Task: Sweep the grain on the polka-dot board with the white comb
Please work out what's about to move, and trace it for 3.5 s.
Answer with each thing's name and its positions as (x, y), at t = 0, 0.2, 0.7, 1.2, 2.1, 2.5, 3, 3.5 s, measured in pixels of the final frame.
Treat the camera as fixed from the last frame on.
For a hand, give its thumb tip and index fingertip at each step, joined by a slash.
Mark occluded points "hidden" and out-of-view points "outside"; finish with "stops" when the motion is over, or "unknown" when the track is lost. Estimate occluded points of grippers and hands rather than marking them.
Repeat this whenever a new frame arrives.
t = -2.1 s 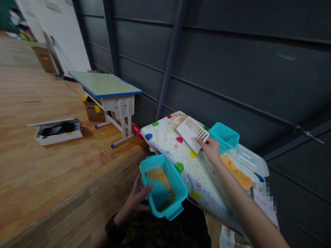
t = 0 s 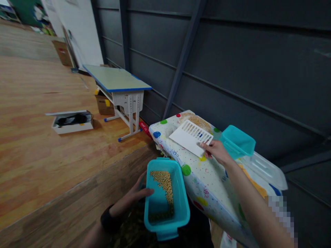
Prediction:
white slotted comb: (191, 137) (185, 142) (178, 126) (177, 127) (180, 128) (177, 124) (193, 123) (189, 125)
teal container with beans: (166, 196) (167, 195) (165, 195) (165, 193) (163, 194) (160, 193) (145, 185) (144, 185)
left hand: (154, 186)/(153, 167) (154, 186)/(153, 168) (153, 185)/(150, 170) (153, 184)/(149, 168) (150, 183)/(146, 171) (148, 180)/(141, 170) (132, 180)/(123, 172) (133, 179)/(121, 175)
right hand: (197, 143)/(203, 151) (192, 145)/(200, 150) (183, 130)/(188, 133) (179, 130)/(183, 135) (180, 137)/(180, 144) (180, 130)/(180, 136) (201, 126)/(199, 124) (195, 126)/(193, 125)

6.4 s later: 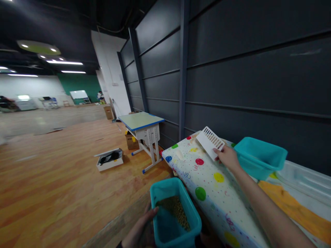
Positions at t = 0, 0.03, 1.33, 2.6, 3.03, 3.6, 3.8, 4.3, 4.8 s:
white slotted comb: (210, 142) (210, 141) (216, 146) (210, 152) (208, 156) (206, 158) (208, 158) (208, 157) (206, 156)
right hand: (213, 150)/(212, 150) (214, 150)/(213, 150) (220, 153)/(219, 155) (224, 162)/(222, 159) (224, 166)/(219, 162) (221, 166)/(217, 163) stops

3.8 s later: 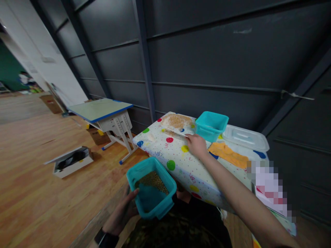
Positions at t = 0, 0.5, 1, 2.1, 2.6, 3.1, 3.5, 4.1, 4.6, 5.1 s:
white slotted comb: (177, 134) (177, 134) (175, 133) (171, 137) (170, 138) (167, 140) (168, 139) (166, 140) (165, 143) (166, 144)
right hand: (187, 138)/(185, 137) (188, 138)/(185, 137) (186, 138)/(184, 138) (182, 142)/(180, 144) (180, 143)/(181, 147) (178, 144)/(178, 148) (178, 144)/(179, 150) (177, 145)/(180, 151) (176, 146)/(182, 152) (177, 147)/(183, 153)

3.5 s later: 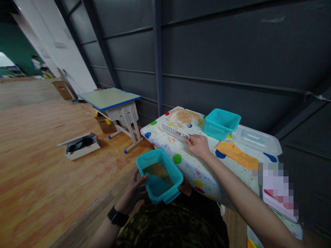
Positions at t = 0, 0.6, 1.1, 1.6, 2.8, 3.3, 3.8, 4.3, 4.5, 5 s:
white slotted comb: (176, 133) (174, 134) (172, 137) (174, 138) (174, 140) (175, 139) (174, 140) (174, 139) (173, 141) (178, 136)
left hand: (149, 174)/(143, 165) (149, 173)/(145, 167) (149, 173)/(145, 166) (150, 174)/(146, 166) (151, 173)/(146, 165) (153, 173)/(146, 165) (156, 173)/(146, 164) stops
right hand: (185, 139)/(186, 145) (184, 140)/(187, 146) (183, 141)/(189, 148) (185, 142)/(191, 149) (183, 144)/(191, 152) (184, 144)/(191, 153) (183, 145)/(192, 153) (182, 145)/(191, 153) (181, 147)/(191, 155) (184, 142)/(190, 150)

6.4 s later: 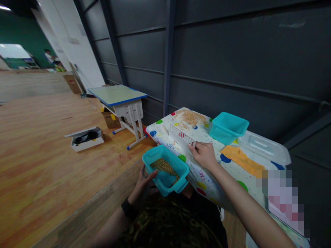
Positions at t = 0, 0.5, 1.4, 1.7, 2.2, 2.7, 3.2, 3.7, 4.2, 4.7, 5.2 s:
white slotted comb: (182, 138) (179, 141) (184, 137) (182, 139) (180, 140) (191, 132) (185, 136) (185, 136) (182, 138) (180, 140) (180, 141)
right hand: (188, 145)/(194, 154) (186, 148)/(194, 157) (190, 144)/(197, 153) (189, 146)/(196, 154) (187, 149)/(195, 158) (195, 140)/(200, 149) (193, 141)/(195, 149) (192, 142)/(196, 149) (189, 145)/(197, 154) (188, 148)/(194, 157) (188, 148)/(195, 157)

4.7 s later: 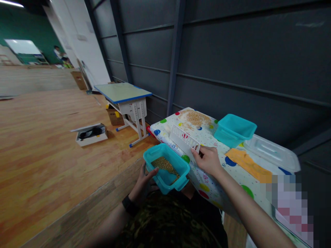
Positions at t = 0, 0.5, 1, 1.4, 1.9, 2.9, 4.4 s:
white slotted comb: (185, 141) (185, 141) (190, 137) (191, 136) (180, 131) (182, 132) (178, 112)
left hand: (160, 167)/(151, 159) (160, 167)/(151, 159) (160, 167)/(151, 159) (159, 166)/(148, 159) (159, 166)/(147, 160) (158, 166)/(148, 160) (156, 166)/(144, 162)
right hand: (192, 149)/(198, 159) (192, 149)/(199, 158) (196, 144)/(202, 154) (194, 146)/(196, 154) (181, 139)/(182, 144) (188, 139)/(195, 144) (181, 118)/(185, 119)

